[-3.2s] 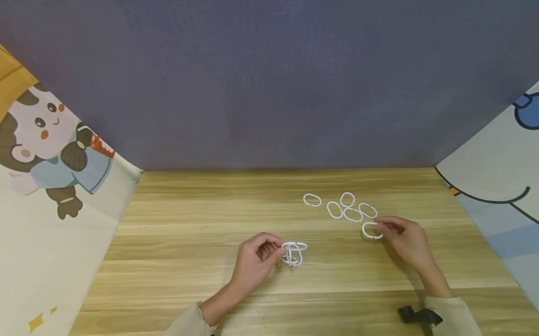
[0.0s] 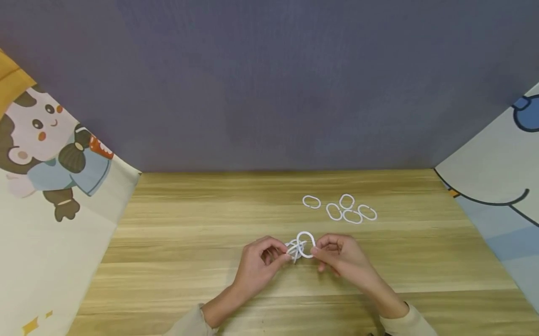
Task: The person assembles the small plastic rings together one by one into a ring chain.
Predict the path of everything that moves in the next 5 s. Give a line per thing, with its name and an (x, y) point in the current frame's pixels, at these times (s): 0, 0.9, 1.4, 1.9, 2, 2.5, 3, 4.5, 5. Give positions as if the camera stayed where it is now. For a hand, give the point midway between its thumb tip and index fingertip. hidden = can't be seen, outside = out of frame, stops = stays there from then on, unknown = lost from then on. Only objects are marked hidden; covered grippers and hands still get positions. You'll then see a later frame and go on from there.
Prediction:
white plastic ring: (306, 245) (311, 253) (311, 254) (308, 260) (309, 260) (304, 257) (300, 251) hidden hidden
right hand: (315, 255) (321, 248) (320, 251) (318, 255) (317, 255) (321, 249) (341, 234) (374, 221) (385, 217)

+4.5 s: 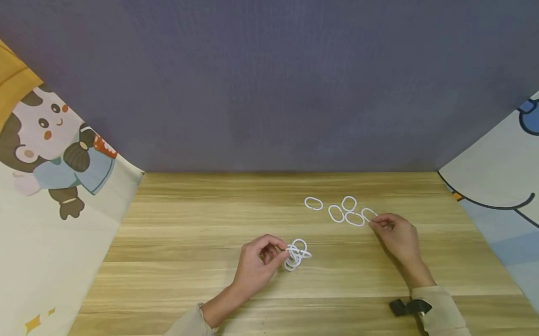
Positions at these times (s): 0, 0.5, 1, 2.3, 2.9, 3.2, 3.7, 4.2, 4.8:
white plastic ring: (370, 216) (376, 213) (381, 214) (347, 225) (327, 237) (319, 243) (311, 248) (314, 253) (317, 253)
right hand: (377, 223) (387, 219) (396, 212) (356, 233) (338, 246) (330, 253) (324, 259) (325, 256) (326, 251)

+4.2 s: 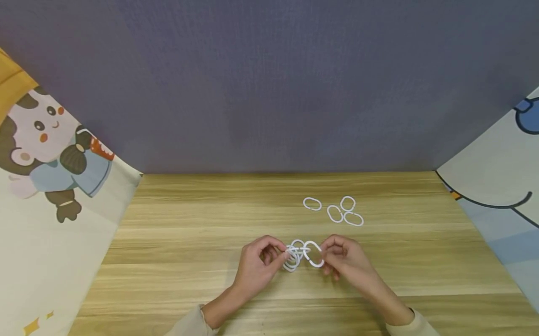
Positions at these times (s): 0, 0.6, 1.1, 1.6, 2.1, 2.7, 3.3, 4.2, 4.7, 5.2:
white plastic ring: (313, 254) (315, 254) (314, 255) (309, 265) (307, 257) (305, 253) hidden hidden hidden hidden
left hand: (291, 256) (289, 255) (294, 259) (302, 263) (300, 260) (296, 257) (296, 258) (297, 258) (296, 258) (291, 266)
right hand: (324, 257) (325, 251) (326, 252) (320, 259) (320, 254) (330, 230) (331, 208) (321, 194) (320, 200) (321, 205)

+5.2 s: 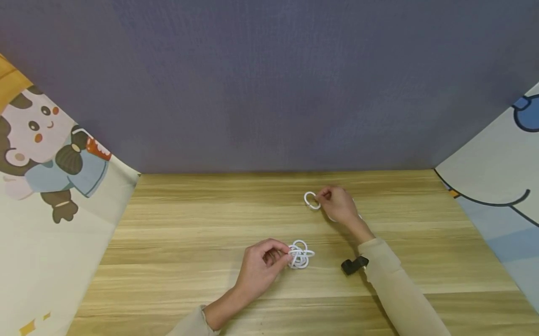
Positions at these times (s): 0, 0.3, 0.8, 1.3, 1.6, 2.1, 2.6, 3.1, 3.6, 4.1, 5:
white plastic ring: (312, 201) (314, 199) (317, 206) (321, 215) (323, 219) (320, 232) (310, 245) (310, 245) (316, 236) (314, 239) (303, 245)
right hand: (320, 198) (322, 197) (325, 205) (332, 218) (332, 224) (330, 239) (321, 252) (321, 252) (325, 248) (321, 249) (318, 252)

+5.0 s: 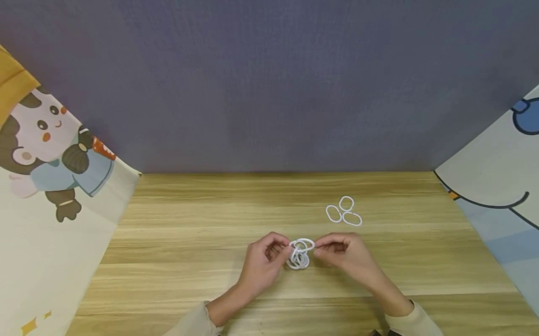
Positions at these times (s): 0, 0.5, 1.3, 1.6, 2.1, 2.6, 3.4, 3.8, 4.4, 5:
white plastic ring: (352, 218) (352, 218) (352, 218) (351, 217) (353, 219) (357, 218) (361, 216) (351, 219) (333, 230) (316, 240)
right hand: (318, 252) (338, 238) (359, 226) (360, 227) (360, 229) (364, 226) (373, 225) (364, 226) (346, 237) (330, 249)

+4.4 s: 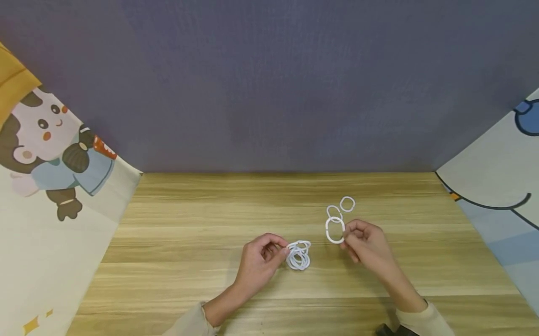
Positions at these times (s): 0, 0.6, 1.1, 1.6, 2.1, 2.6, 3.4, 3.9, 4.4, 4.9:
white plastic ring: (335, 231) (318, 241) (311, 245) (314, 246) (316, 250) (316, 251) (312, 254) (307, 252) stops
left hand: (291, 251) (293, 253) (295, 254) (291, 251) (290, 250) (292, 253) (305, 258) (299, 255) stops
right hand: (348, 237) (332, 250) (323, 254) (329, 253) (326, 247) (327, 246) (323, 250) (329, 238) (337, 226) (341, 219)

